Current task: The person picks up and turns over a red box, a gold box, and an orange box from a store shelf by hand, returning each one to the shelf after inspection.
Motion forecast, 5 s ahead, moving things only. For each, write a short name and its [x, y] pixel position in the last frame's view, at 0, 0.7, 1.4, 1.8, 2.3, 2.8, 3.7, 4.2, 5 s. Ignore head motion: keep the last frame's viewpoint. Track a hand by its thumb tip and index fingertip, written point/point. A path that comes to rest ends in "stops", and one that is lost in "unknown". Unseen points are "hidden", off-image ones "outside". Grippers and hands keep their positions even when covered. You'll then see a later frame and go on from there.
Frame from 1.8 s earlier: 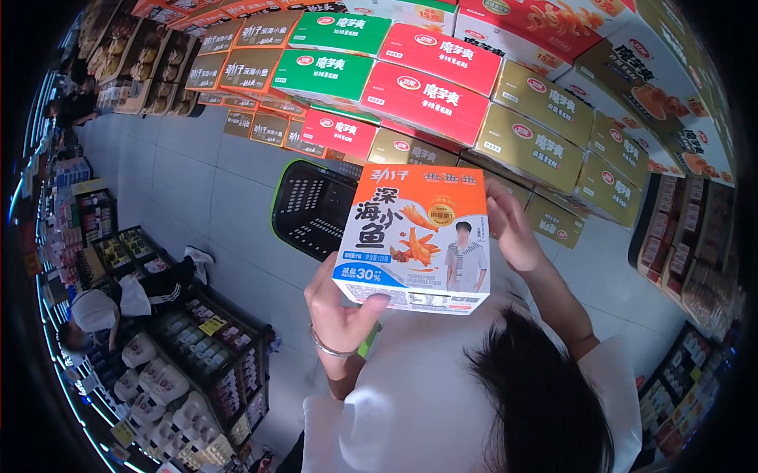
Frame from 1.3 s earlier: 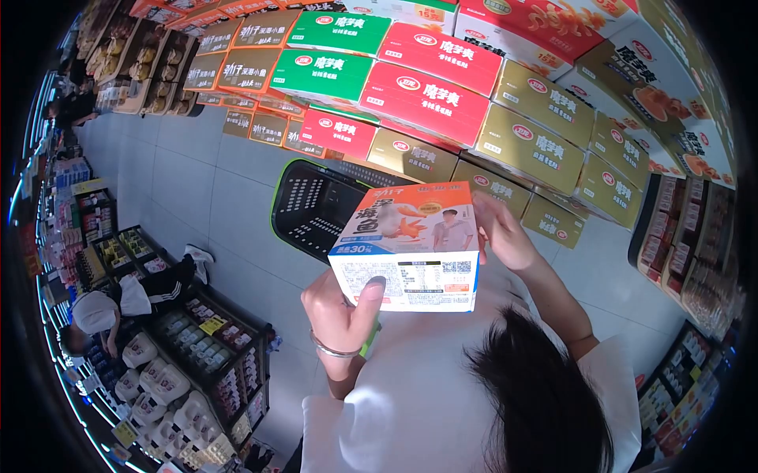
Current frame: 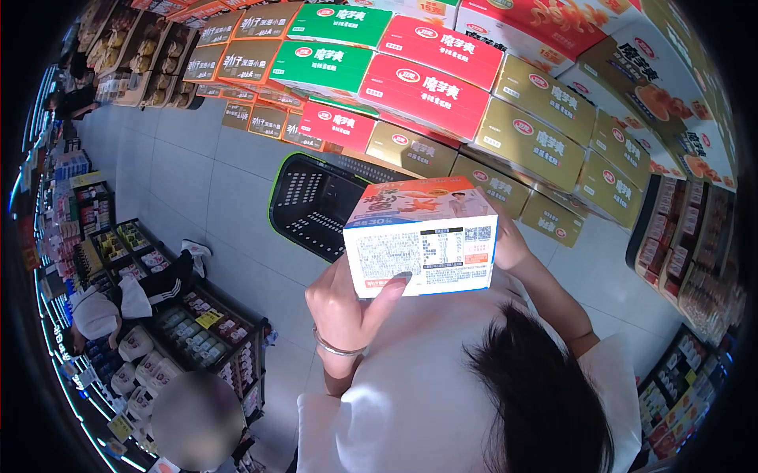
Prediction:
orange fish snack box: [422, 239] [426, 247] [448, 245] [454, 247] [639, 234] hidden hidden hidden hidden
black and green shopping cart: [317, 203] [317, 203] [317, 203] [317, 203] [317, 203] [317, 203] [324, 209] [307, 226] [305, 232]
left hand: [408, 279]/[376, 256] [411, 290]/[378, 262] [420, 340]/[367, 247] [419, 319]/[393, 269] [523, 276]/[453, 148] [448, 247]/[450, 221] [405, 268]/[392, 254] [408, 270]/[394, 270] [383, 276]/[375, 260]
right hand: [480, 191]/[458, 215] [485, 198]/[463, 222] [508, 208]/[471, 194] [536, 331]/[559, 188] [623, 338]/[714, 115] unknown

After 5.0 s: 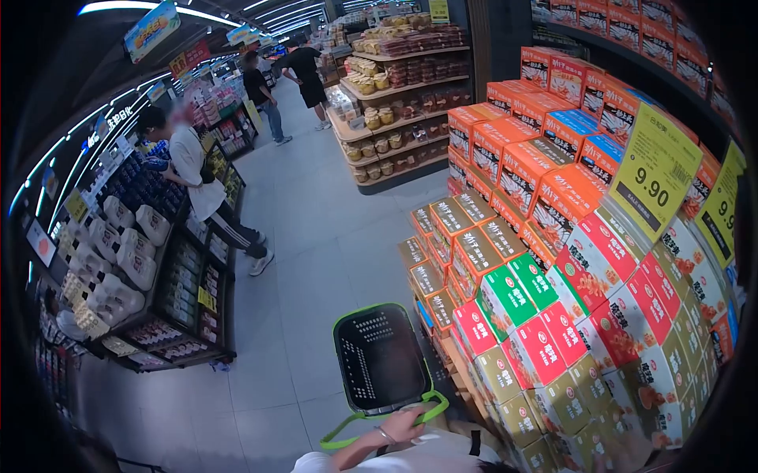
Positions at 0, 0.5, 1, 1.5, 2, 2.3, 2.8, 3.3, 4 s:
black and green shopping cart: [380, 359] [376, 359] [375, 350] [369, 349] [353, 357] [347, 361] [346, 363] [365, 354] [382, 341]
left hand: [423, 425]/[425, 414] [423, 423]/[424, 414] [360, 445]/[352, 436] [364, 431]/[366, 424] [354, 443]/[357, 432] [356, 442]/[360, 432] [371, 451]/[372, 441] [399, 435]/[399, 424] [415, 424]/[409, 420]
right hand: [634, 433]/[649, 408] [428, 393]/[427, 389] [400, 415]/[412, 419] [393, 427]/[413, 416] [381, 438]/[406, 428] [384, 439]/[405, 428] [387, 445]/[405, 436] [414, 397]/[422, 380] [464, 345]/[475, 318]

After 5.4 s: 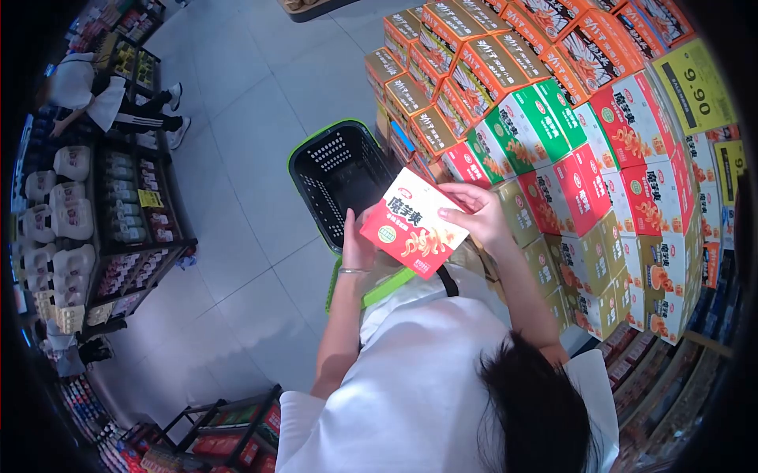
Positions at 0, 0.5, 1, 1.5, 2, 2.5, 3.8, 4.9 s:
red konjac snack box: [416, 222] [409, 225] [401, 215] [397, 218] [399, 216] [399, 215] [396, 217] [394, 219]
left hand: [349, 210]/[380, 204] [377, 220]/[384, 213] [367, 225]/[371, 214] [357, 230]/[367, 220] [359, 225]/[369, 219] [359, 224]/[369, 219] [354, 227]/[365, 219] [352, 227]/[363, 220]
right hand: [442, 214]/[440, 189] [438, 205]/[453, 175] [432, 222]/[437, 198] [428, 224]/[432, 200] [431, 221]/[434, 200] [431, 218]/[434, 199] [428, 223]/[434, 200] [425, 225]/[434, 201]

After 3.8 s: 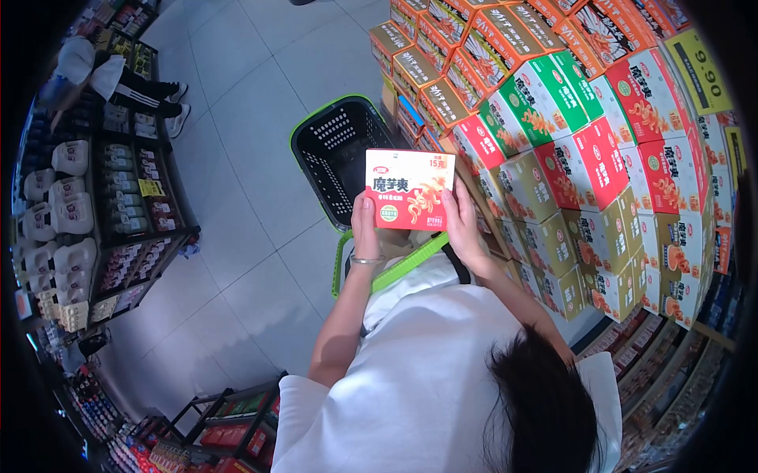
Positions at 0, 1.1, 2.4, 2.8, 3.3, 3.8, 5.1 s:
red konjac snack box: [409, 189] [407, 191] [407, 195] [408, 197] [409, 197] [409, 198] [408, 207]

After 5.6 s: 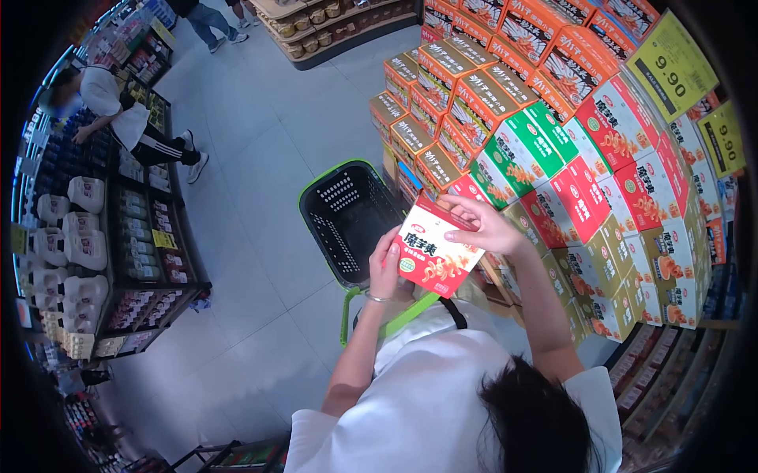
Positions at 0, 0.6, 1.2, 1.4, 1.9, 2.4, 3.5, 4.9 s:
red konjac snack box: [438, 246] [478, 182] [482, 181] stops
black and green shopping cart: [353, 222] [358, 222] [345, 225] [344, 227] [341, 234] [331, 241] [358, 257] [428, 286]
left hand: [394, 243]/[398, 231] [456, 241]/[454, 238] [468, 273]/[463, 253] [465, 277]/[462, 258] [450, 300]/[451, 272] [409, 306]/[399, 294] [416, 368]/[416, 359] [489, 375]/[479, 367]
right hand: [449, 242]/[440, 208] [476, 192]/[497, 168] [481, 194]/[499, 169] [479, 196]/[497, 171] [475, 194]/[488, 171] [402, 289]/[410, 288] [447, 338]/[463, 333] [484, 365]/[488, 362]

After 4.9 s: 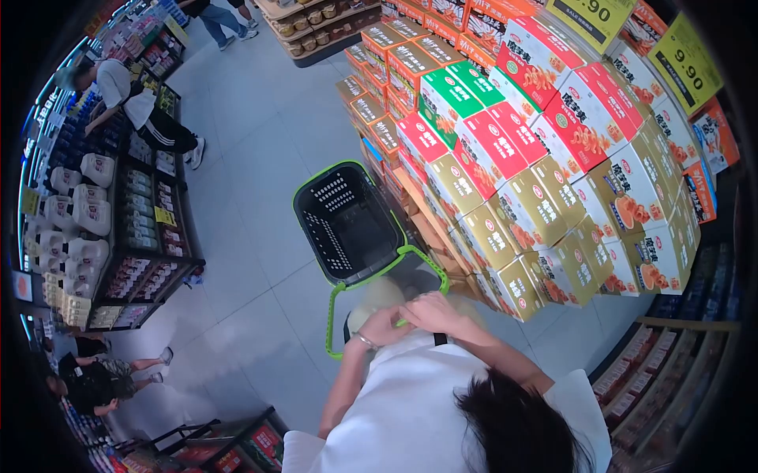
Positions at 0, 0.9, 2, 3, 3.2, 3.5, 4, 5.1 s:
gold konjac snack box: [489, 233] [477, 234] [411, 308] [403, 287] [406, 283] [417, 283] [406, 282] [387, 289]
left hand: [414, 327]/[406, 320] [421, 324]/[410, 326] [373, 312]/[386, 300] [369, 312]/[379, 295] [371, 315]/[386, 298] [382, 317]/[395, 305] [364, 303]/[383, 295] [354, 288]/[376, 284]
right hand: [405, 312]/[415, 313] [474, 250]/[487, 221] [408, 289]/[401, 269] [428, 269]/[421, 262] [431, 266]/[413, 268] [429, 269]/[406, 271] [433, 266]/[415, 265] [411, 282]/[407, 258]

